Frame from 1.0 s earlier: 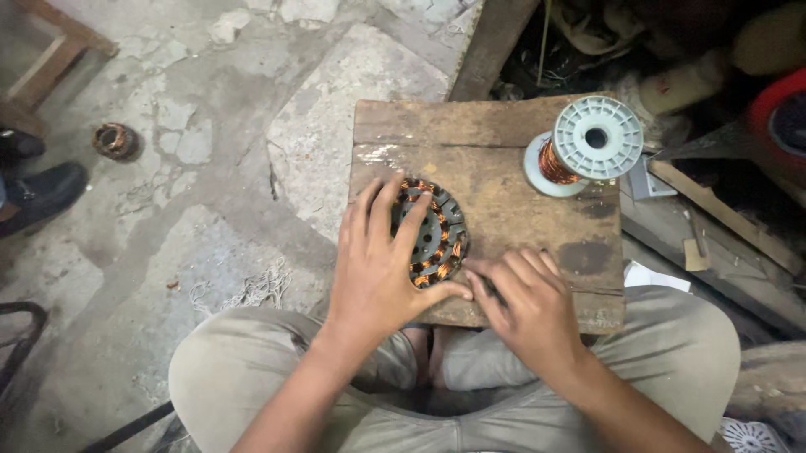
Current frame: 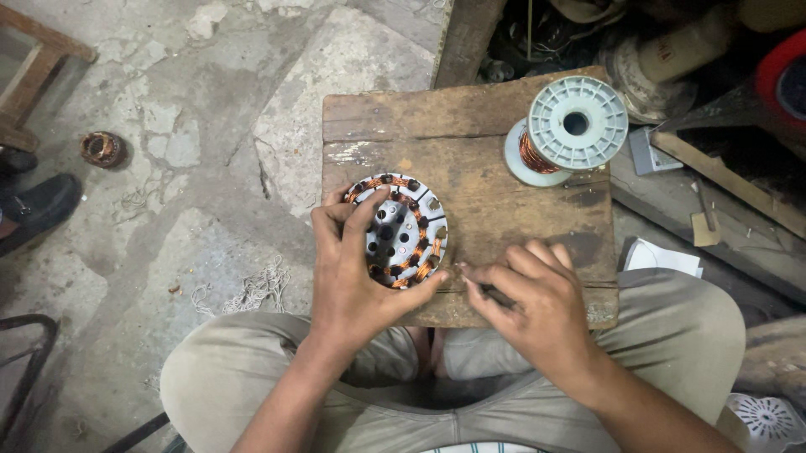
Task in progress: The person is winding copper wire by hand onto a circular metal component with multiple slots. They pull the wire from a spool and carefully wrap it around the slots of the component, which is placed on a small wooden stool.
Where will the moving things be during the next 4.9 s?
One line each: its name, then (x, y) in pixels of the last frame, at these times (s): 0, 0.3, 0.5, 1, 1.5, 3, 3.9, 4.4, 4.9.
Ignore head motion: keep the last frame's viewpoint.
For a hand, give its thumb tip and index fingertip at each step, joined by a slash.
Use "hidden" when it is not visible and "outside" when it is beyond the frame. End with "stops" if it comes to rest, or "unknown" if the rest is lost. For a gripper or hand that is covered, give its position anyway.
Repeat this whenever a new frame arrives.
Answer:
thin copper wire strand: (457, 266) (473, 258) (481, 246) (485, 239) (499, 261) (479, 242) (463, 268) (486, 238) (458, 240)
left hand: (439, 277)/(383, 189) (440, 279)/(376, 189) (441, 283)/(389, 194) (443, 291)/(397, 202) (442, 279)/(396, 199) (434, 281)/(395, 193) (438, 283)/(388, 190) stops
right hand: (470, 287)/(476, 276) (495, 267)/(505, 257) (509, 255)/(518, 244) (516, 240)/(526, 232) (541, 270)/(556, 262) (504, 238)/(516, 231) (476, 282)/(481, 270) (523, 242)/(536, 230) (468, 246)/(477, 239)

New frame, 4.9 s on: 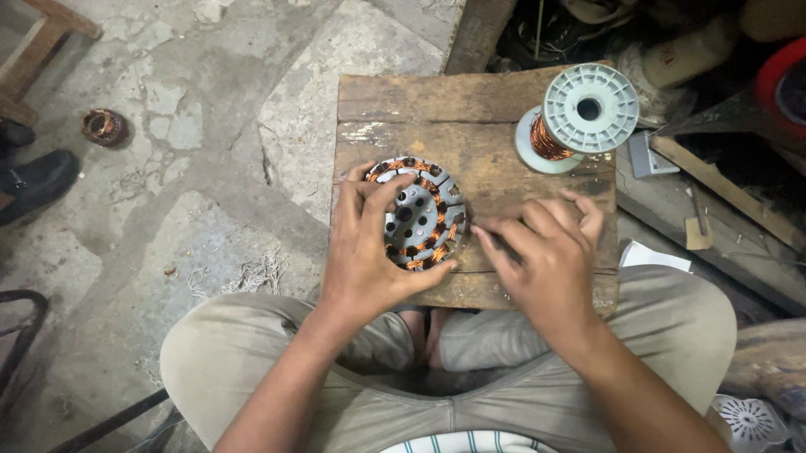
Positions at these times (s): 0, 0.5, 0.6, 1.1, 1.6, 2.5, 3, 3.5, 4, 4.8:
thin copper wire strand: (470, 226) (474, 252) (477, 250) (477, 228) (475, 235) (479, 230) (472, 233) (493, 240) (475, 229) (482, 251)
right hand: (479, 232)/(489, 225) (491, 269)/(495, 258) (498, 262)/(503, 253) (489, 246)/(498, 220) (487, 250)/(490, 243) (491, 245)/(499, 219) (479, 238)/(485, 234) (520, 250)/(537, 242) (484, 240)/(493, 218) (507, 274)/(512, 260)

